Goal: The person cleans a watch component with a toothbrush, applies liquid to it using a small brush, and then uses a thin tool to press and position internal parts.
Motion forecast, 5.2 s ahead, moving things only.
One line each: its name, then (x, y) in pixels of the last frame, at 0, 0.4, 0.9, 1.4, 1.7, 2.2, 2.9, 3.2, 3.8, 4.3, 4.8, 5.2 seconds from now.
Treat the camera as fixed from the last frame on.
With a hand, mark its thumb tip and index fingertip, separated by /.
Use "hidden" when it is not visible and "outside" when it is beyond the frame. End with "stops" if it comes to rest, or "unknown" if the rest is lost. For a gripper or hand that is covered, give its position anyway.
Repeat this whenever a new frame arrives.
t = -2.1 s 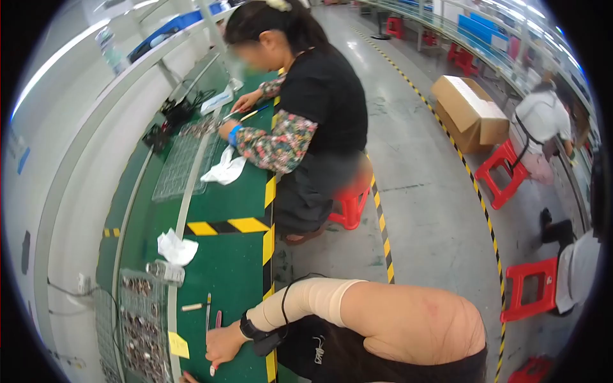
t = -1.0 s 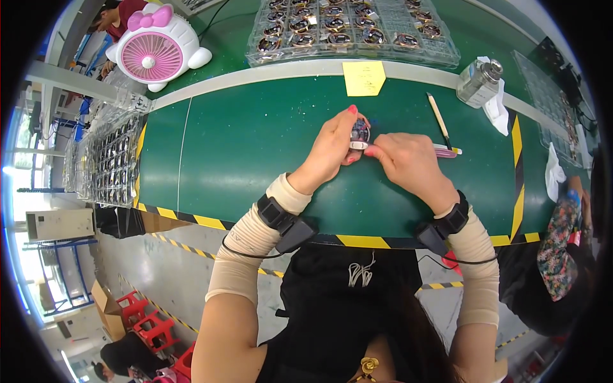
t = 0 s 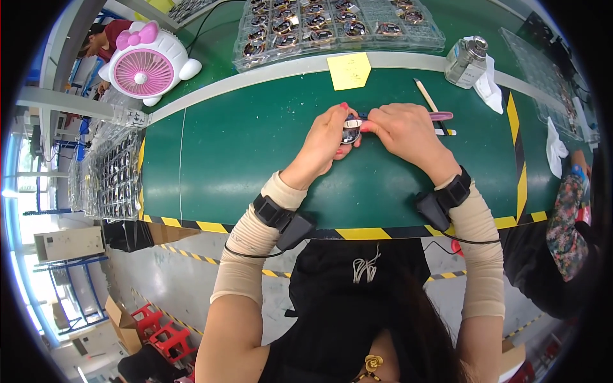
round watch case with circuit board: (347, 127) (348, 128) (347, 125) (348, 127) (347, 126) (344, 123) (351, 124) (353, 125) (347, 121) (349, 125) (340, 117) (344, 119)
pink toothbrush: (398, 120) (398, 137) (399, 120) (401, 123) (399, 122) (404, 128) (400, 131) (400, 129) (396, 134) (397, 140) stops
right hand: (366, 131)/(378, 131) (364, 134)/(377, 134) (366, 127)/(381, 124) (370, 128)/(382, 129) (369, 125)/(383, 128) (376, 120)/(386, 123) (368, 131)/(381, 136) (366, 131)/(379, 137) (364, 130)/(378, 136) (362, 134)/(375, 140) (369, 151)/(382, 153) (366, 149)/(382, 151)

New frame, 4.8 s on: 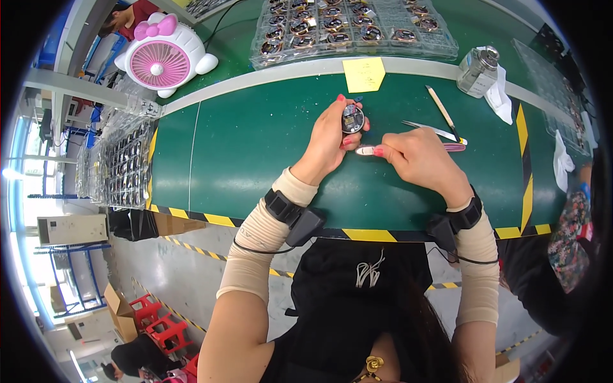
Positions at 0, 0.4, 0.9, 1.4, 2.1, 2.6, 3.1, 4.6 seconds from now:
round watch case with circuit board: (352, 119) (356, 121) (365, 124) (359, 124) (356, 118) (359, 119) (351, 112) (363, 121)
pink toothbrush: (410, 149) (408, 149) (413, 134) (413, 137) (407, 149) (407, 143) (405, 151) (410, 128)
left hand: (339, 94)/(356, 106) (344, 96)/(361, 105) (358, 102)/(372, 116) (348, 99)/(362, 110) (342, 96)/(359, 103) (345, 99)/(362, 108) (336, 94)/(355, 98) (349, 102)/(364, 114)
right hand: (379, 154)/(393, 157) (377, 152)/(392, 155) (382, 131)/(394, 135) (385, 139)/(389, 144) (376, 138)/(388, 143) (375, 136)/(387, 142) (374, 144)/(387, 150) (392, 119)/(396, 121)

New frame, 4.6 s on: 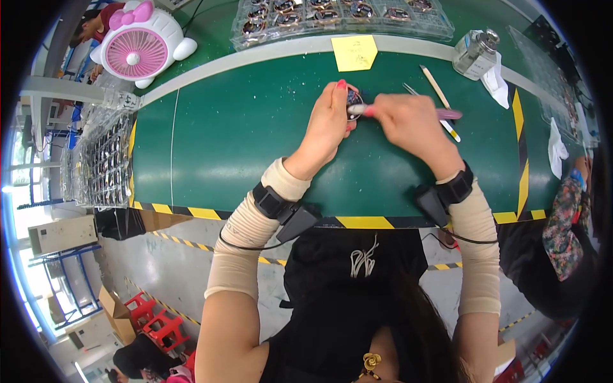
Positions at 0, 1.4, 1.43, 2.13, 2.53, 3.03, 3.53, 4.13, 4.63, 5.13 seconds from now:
round watch case with circuit board: (353, 104) (337, 100) (338, 100) (356, 113) (352, 109) (349, 107) (341, 101) (348, 107) (350, 110) (349, 102)
pink toothbrush: (404, 112) (396, 135) stops
left hand: (339, 84)/(355, 97) (323, 73)/(343, 84) (323, 73)/(343, 84) (362, 93)/(370, 100) (365, 104)/(361, 99) (360, 101)/(356, 97) (335, 76)/(345, 84) (338, 78)/(356, 93) (341, 81)/(358, 95) (332, 81)/(351, 83)
right hand: (385, 102)/(390, 104) (361, 147)/(378, 144) (361, 147)/(377, 143) (374, 99)/(369, 90) (375, 99)/(377, 97) (368, 94)/(371, 94) (371, 78)/(373, 73) (369, 90)/(360, 85) (372, 85)/(364, 84) (362, 102)/(359, 93)

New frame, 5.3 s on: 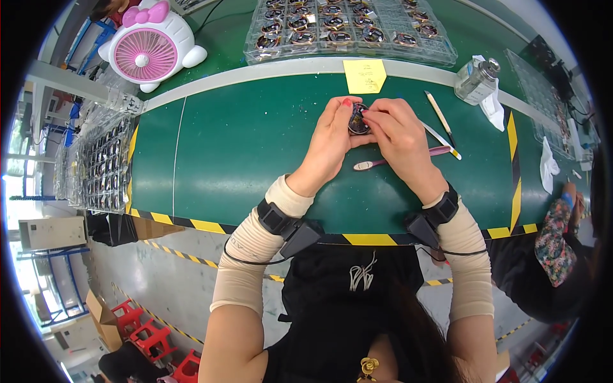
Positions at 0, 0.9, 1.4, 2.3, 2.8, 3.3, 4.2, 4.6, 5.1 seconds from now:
round watch case with circuit board: (359, 119) (345, 115) (343, 116) (350, 115) (367, 118) (367, 125) (361, 120) (405, 20) (396, 26)
round watch case with battery attached: (427, 31) (427, 31) (427, 31) (427, 31) (427, 31) (427, 31) (427, 31) (424, 24) (421, 19)
left hand: (344, 101)/(360, 101) (347, 105)/(342, 96) (346, 109)/(338, 99) (351, 110)/(346, 99) (353, 104)/(370, 98) (350, 106)/(379, 106) (346, 102)/(369, 97) (339, 96)/(343, 88) (347, 97)/(350, 89)
right hand: (371, 122)/(368, 113) (367, 125)/(365, 109) (363, 129)/(357, 109) (371, 117)/(364, 101) (372, 112)/(366, 103) (373, 120)/(370, 119) (365, 114)/(365, 114) (407, 13)/(412, 15) (425, 28)/(430, 25)

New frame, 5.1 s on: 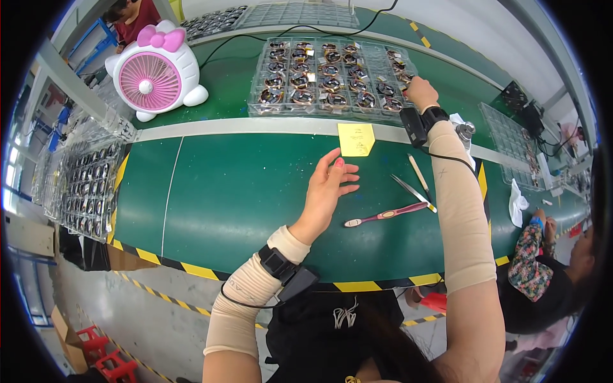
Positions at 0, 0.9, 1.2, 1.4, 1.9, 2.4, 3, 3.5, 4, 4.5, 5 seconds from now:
round watch case with battery attached: (405, 79) (342, 205) (330, 223) (325, 225) (318, 230) (319, 228) (320, 227) (311, 225) (311, 229) stops
left hand: (339, 159)/(340, 150) (349, 218)/(348, 179) (333, 233)/(333, 201) (328, 239)/(329, 200) (328, 242)/(320, 191) (330, 235)/(309, 183) (331, 230)/(307, 186) (323, 235)/(291, 186) (319, 237)/(288, 189) (319, 239)/(288, 189) (317, 241)/(294, 195)
right hand: (407, 89)/(412, 86) (359, 197)/(353, 183) (345, 219)/(339, 206) (336, 228)/(333, 221) (328, 228)/(329, 226) (321, 225)/(326, 219) (327, 221)/(332, 217) (322, 208)/(320, 201) (317, 218)/(315, 212) (317, 216)/(320, 212) (322, 209)/(321, 202)

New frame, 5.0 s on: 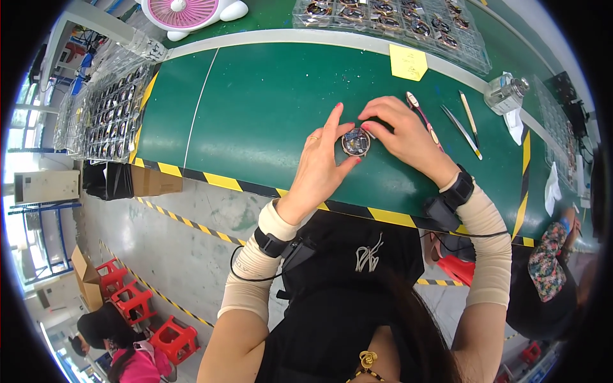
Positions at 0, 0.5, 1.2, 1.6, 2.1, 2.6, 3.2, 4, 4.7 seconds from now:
pink toothbrush: (426, 123) (426, 129) (529, 103) (528, 105) (530, 106) (422, 150) (412, 135) (412, 138) (443, 125)
left hand: (355, 161)/(338, 104) (364, 163)/(339, 122) (360, 160)/(340, 129) unknown
right hand: (367, 125)/(367, 118) (436, 124)/(444, 113) (524, 106)/(518, 110) (531, 98)/(524, 112) (532, 101)/(525, 106) (402, 146)/(404, 145) (384, 145)/(400, 142) (384, 150)/(400, 145) (427, 123)/(428, 120)

